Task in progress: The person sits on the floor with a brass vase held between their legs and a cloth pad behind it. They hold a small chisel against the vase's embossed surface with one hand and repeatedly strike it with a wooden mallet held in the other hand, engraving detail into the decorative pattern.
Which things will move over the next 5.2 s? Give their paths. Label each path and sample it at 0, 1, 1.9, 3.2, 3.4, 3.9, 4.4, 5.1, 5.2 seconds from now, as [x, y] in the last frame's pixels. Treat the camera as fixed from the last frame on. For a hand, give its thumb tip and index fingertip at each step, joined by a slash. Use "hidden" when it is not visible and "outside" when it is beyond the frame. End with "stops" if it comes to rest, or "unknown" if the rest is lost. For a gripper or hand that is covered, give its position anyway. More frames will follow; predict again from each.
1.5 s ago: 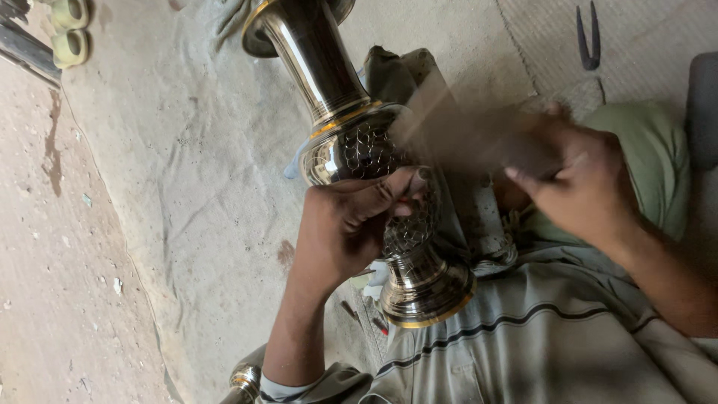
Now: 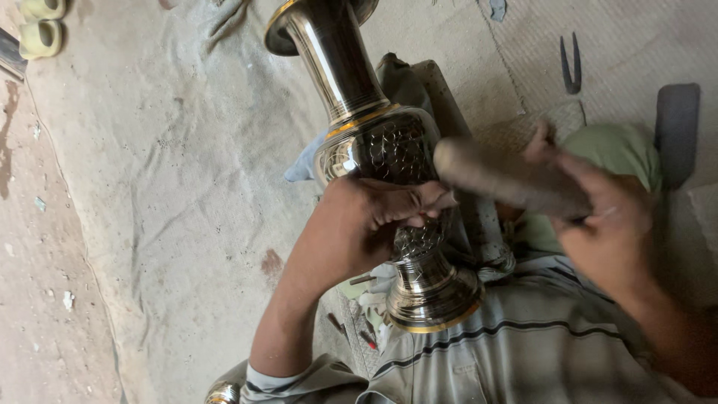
wooden mallet stick: [533, 186] [452, 114] [462, 141] [492, 134] [477, 112] [532, 108] [515, 153] [452, 65] [513, 72]
small chisel with red band: [432, 209] [373, 211] [304, 146] [371, 180] [380, 178] [390, 184] [430, 185] [373, 198] [374, 194]
left hand: [403, 225]/[448, 190] [380, 213]/[355, 193] [307, 147]/[301, 135] [386, 193]/[354, 153] [377, 200]/[366, 156] [387, 201]/[388, 158] [395, 210]/[446, 177] [379, 208]/[353, 177] [380, 203]/[353, 171]
right hand: [552, 208]/[551, 168] [549, 95]/[440, 94] [442, 210]/[454, 185] [509, 164]/[515, 118] [517, 141]/[493, 82] [584, 120]/[554, 102] [542, 171]/[533, 140] [528, 97]/[494, 67] [563, 68]/[512, 41]

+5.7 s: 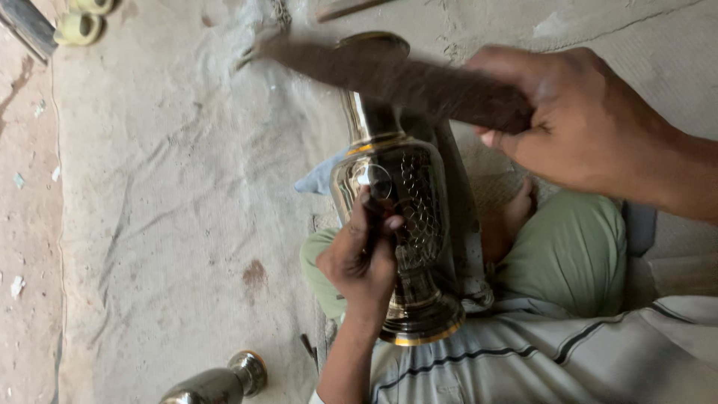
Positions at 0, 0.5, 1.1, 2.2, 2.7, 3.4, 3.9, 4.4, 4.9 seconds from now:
wooden mallet stick: [438, 92] [504, 185] [508, 206] [531, 64] [509, 193] [514, 189] [514, 130] [498, 115] [578, 160]
small chisel with red band: [378, 209] [422, 209] [427, 214] [390, 192] [417, 211] [416, 204] [374, 192] [373, 195] [418, 199]
left hand: [387, 219]/[364, 189] [398, 233]/[431, 191] [389, 227]/[443, 194] [392, 206]/[388, 171] [390, 224]/[431, 192] [404, 213]/[431, 184] [382, 201]/[365, 168] [385, 198]/[371, 172] [385, 218]/[427, 184]
right hand: [491, 140]/[478, 110] [533, 204]/[523, 183] [526, 217]/[530, 190] [524, 124]/[521, 100] [541, 206]/[530, 176] [525, 203]/[525, 171] [531, 141]/[504, 106] [518, 123]/[487, 99] [524, 193]/[534, 176]

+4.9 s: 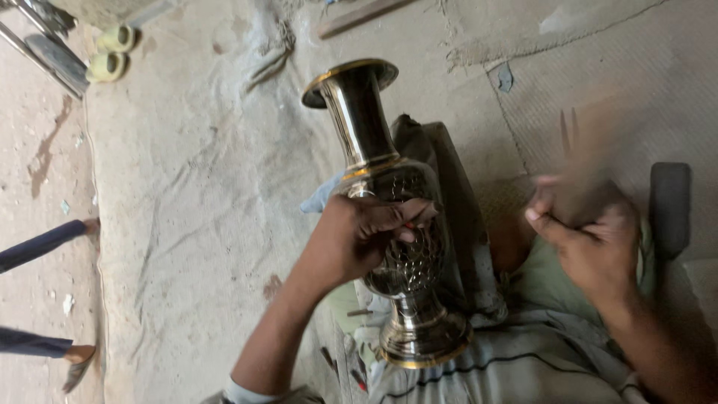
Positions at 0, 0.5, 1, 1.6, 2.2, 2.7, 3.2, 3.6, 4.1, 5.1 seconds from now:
wooden mallet stick: [586, 168] [519, 240] [520, 234] [562, 141] [423, 82] [459, 100] [506, 141] [521, 231] [498, 164] [487, 114]
small chisel with red band: [417, 220] [427, 237] [436, 231] [376, 203] [363, 214] [376, 203] [401, 206] [429, 219] [382, 206] [382, 207]
left hand: [386, 239]/[424, 204] [389, 249]/[436, 227] [403, 238]/[439, 234] [390, 214]/[372, 178] [371, 219]/[337, 195] [385, 212]/[371, 182] [399, 212]/[407, 180] [401, 235]/[440, 210] [383, 225]/[378, 184] [379, 218]/[371, 186]
right hand: [530, 205]/[540, 187] [530, 238]/[527, 228] [519, 229]/[524, 218] [531, 199]/[539, 171] [481, 113]/[450, 77] [507, 133]/[480, 89] [529, 165]/[507, 131] [520, 235]/[525, 214] [527, 189]/[514, 152] [532, 122]/[480, 103]

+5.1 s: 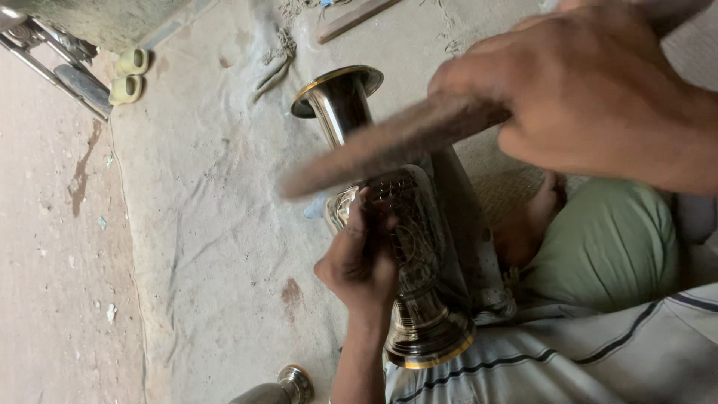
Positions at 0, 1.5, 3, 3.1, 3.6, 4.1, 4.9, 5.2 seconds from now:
wooden mallet stick: [471, 110] [497, 214] [509, 198] [510, 196] [540, 229] [563, 82] [466, 124] [397, 148]
small chisel with red band: [375, 210] [428, 221] [402, 228] [419, 230] [434, 249] [401, 235] [364, 244] [361, 245]
left hand: [374, 221]/[361, 190] [406, 243]/[436, 209] [405, 244]/[398, 200] [397, 254]/[422, 209] [405, 260]/[436, 249] [395, 251]/[397, 213] [382, 245]/[340, 227] [380, 243]/[336, 228]
right hand: [518, 115]/[464, 100] [502, 235]/[509, 218] [529, 225]/[525, 186] [521, 228]/[525, 187] [544, 232]/[557, 208] [536, 174]/[528, 143] [527, 113]/[470, 101] [421, 144]/[364, 130]

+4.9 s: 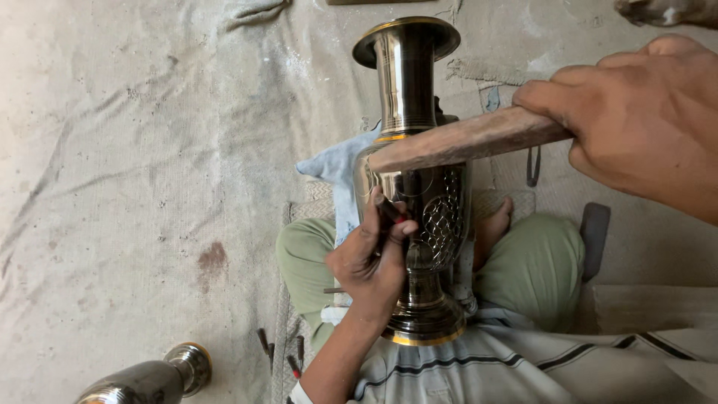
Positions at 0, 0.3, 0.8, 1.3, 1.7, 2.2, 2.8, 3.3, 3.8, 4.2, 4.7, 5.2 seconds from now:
wooden mallet stick: [522, 127] [495, 120] [531, 119] [616, 137] [526, 165] [461, 127] [580, 115] [515, 201] [601, 123] [480, 128] [531, 105] [607, 96]
small chisel with red band: [390, 212] [387, 212] [410, 203] [445, 209] [425, 205] [385, 224] [434, 201] [456, 208] [431, 199] [396, 204] [383, 189] [447, 187]
left hand: [402, 219]/[376, 187] [404, 216]/[370, 187] [417, 217]/[411, 179] [414, 225]/[456, 192] [405, 219]/[434, 186] [403, 228]/[376, 200] [423, 217]/[443, 176] [411, 222]/[467, 196] [407, 215]/[438, 177] [403, 214]/[389, 180] [400, 194]/[376, 165] [423, 200]/[465, 163]
right hand: [585, 134]/[534, 107] [521, 124]/[469, 90] [563, 142]/[538, 113] [554, 201]/[562, 184] [546, 189]/[547, 161] [554, 145]/[499, 121] [539, 190]/[539, 156] [525, 226]/[535, 191] [548, 187]/[556, 168] [552, 150]/[515, 115] [598, 140]/[564, 100] [535, 174]/[543, 141]

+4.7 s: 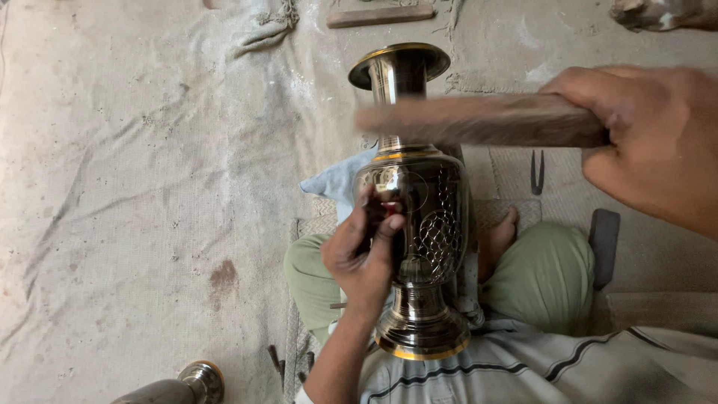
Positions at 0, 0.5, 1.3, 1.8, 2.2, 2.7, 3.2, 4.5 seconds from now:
wooden mallet stick: [522, 121] [596, 109] [420, 103] [489, 130] [515, 103] [505, 104] [534, 124] [491, 117]
small chisel with red band: [381, 208] [442, 204] [383, 224] [388, 225] [380, 211] [391, 202] [420, 181] [385, 205]
left hand: [398, 211]/[374, 185] [421, 217]/[458, 180] [394, 225]/[364, 202] [399, 227]/[369, 203] [399, 214]/[366, 188] [407, 210]/[388, 187] [420, 200]/[425, 155] [404, 212]/[375, 180]
right hand: [589, 153]/[553, 116] [531, 186]/[538, 154] [522, 117]/[469, 107] [542, 121]/[479, 103] [519, 97]/[468, 85] [541, 100]/[489, 87] [588, 151]/[558, 131] [543, 125]/[504, 102]

